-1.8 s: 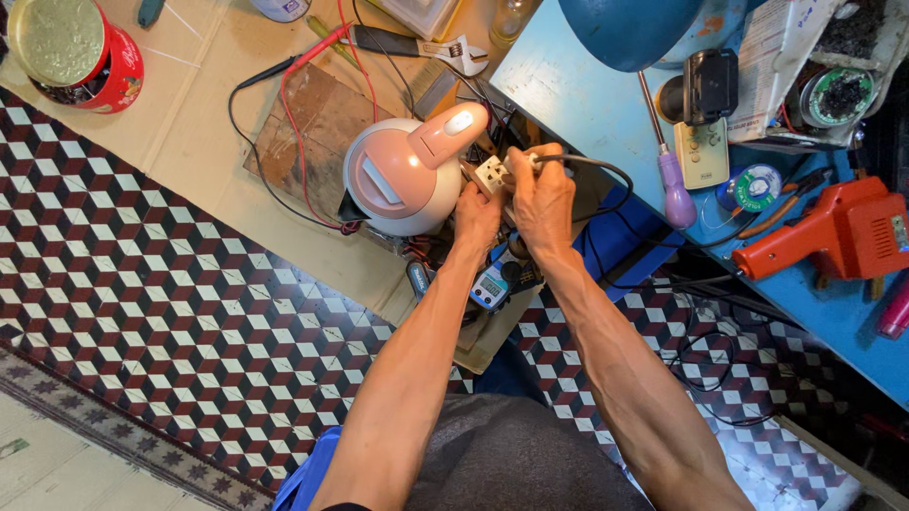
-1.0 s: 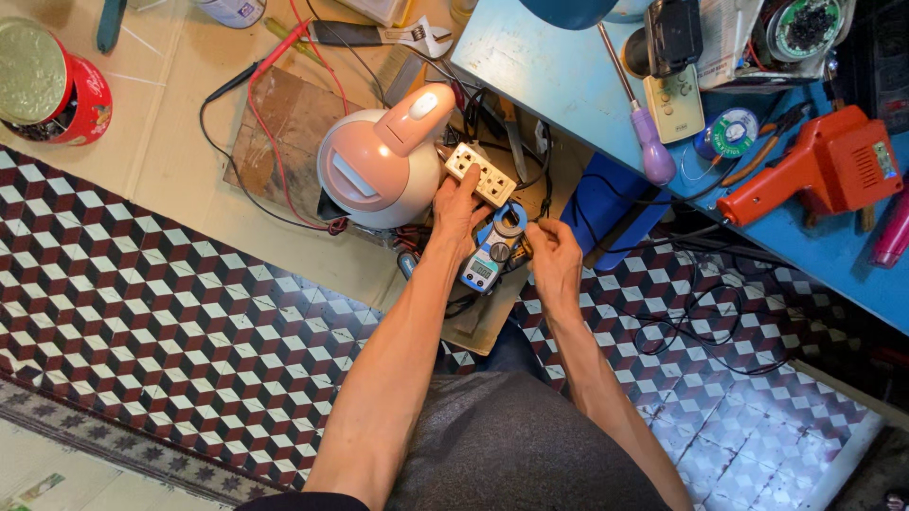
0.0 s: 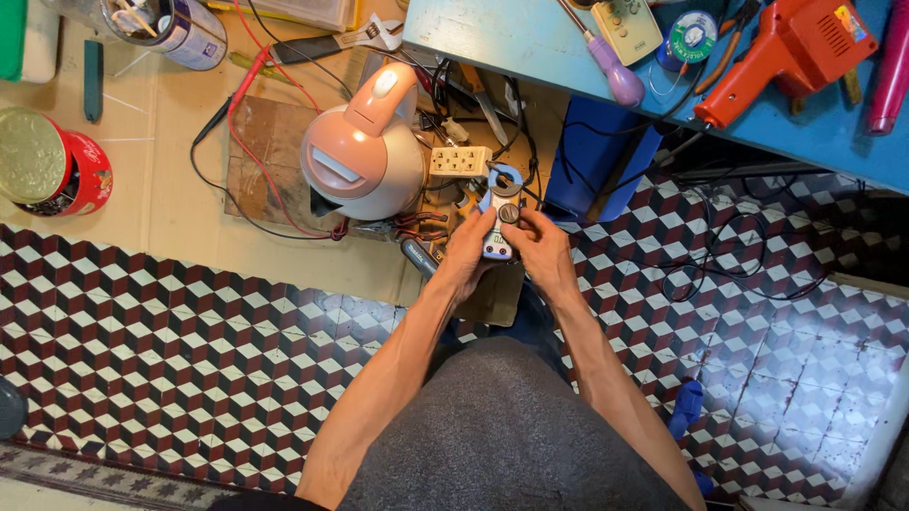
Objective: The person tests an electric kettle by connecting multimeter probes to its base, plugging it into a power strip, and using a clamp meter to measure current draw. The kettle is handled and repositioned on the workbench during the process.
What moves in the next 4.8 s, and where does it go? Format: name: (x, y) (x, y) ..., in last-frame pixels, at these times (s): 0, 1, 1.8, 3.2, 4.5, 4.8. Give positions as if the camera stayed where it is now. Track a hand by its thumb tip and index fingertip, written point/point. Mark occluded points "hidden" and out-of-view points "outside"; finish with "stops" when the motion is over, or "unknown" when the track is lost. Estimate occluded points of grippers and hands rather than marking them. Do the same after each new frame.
white power strip: (460, 160) (460, 160) (460, 160) (568, 129) outside outside
blue clamp meter: (500, 213) (455, 242) (477, 230) (733, 237) outside hidden
left hand: (488, 214)/(502, 213) (467, 197)/(482, 220) (464, 198)/(481, 217) (550, 145)/(549, 139) (803, 67)/(751, 13) (757, 71)/(715, 25)
right hand: (509, 225)/(522, 207) (505, 240)/(493, 230) (511, 224)/(518, 216) (647, 219)/(626, 209) outside outside

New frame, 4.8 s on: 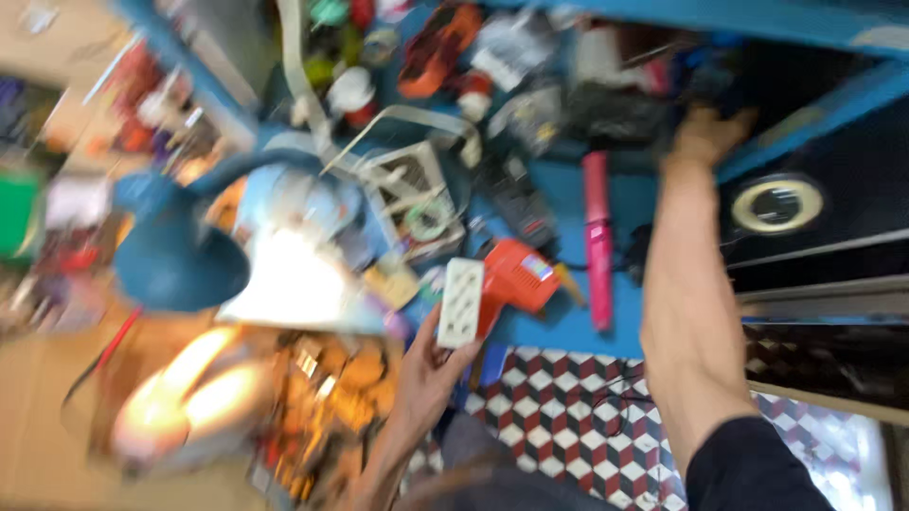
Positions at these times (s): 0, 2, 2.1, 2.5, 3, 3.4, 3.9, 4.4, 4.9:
pink and white electric kettle: (187, 402) (187, 402) (187, 402) (187, 402) (168, 428) (85, 451) (46, 489) stops
white power strip: (460, 302) (553, 264) (553, 264) hidden hidden hidden hidden hidden hidden
black kettle cord with white plug: (349, 346) (349, 346) (349, 346) (349, 346) (349, 346) (349, 346) (341, 356) (222, 466) (183, 493)
yellow and black cordless drill: (330, 419) (332, 463) (330, 462) (246, 471) stops
left hand: (476, 344)/(453, 296) outside/(308, 487) outside/(244, 504) (138, 494)/(120, 469) (190, 436)/(208, 421) (154, 450)/(141, 423) outside/(152, 494) outside/(171, 498) (141, 497)/(157, 481)

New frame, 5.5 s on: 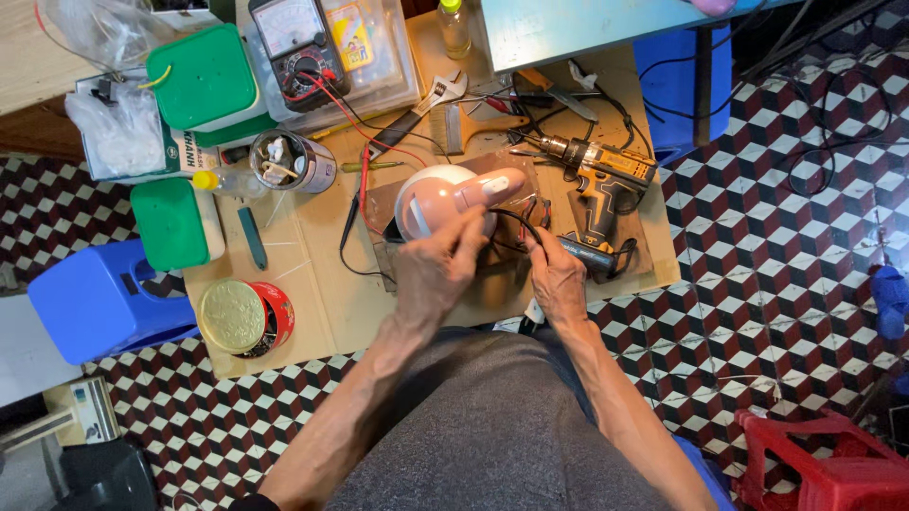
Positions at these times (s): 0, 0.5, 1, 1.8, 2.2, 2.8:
pink and white electric kettle: (446, 209) (446, 209) (446, 209) (459, 211) (420, 213) (420, 213)
black kettle cord with white plug: (520, 224) (494, 229) (482, 181) (434, 168) (469, 194) hidden
left hand: (475, 225)/(473, 213) (468, 170)/(476, 168) (451, 156)/(446, 153) (428, 176)/(437, 179) (352, 190)/(381, 175) (308, 352)/(331, 284)
right hand: (531, 241)/(529, 230) (494, 215)/(506, 215) (503, 192)/(511, 178) (468, 190)/(500, 137) (489, 200)/(497, 156) (374, 248)/(357, 219)

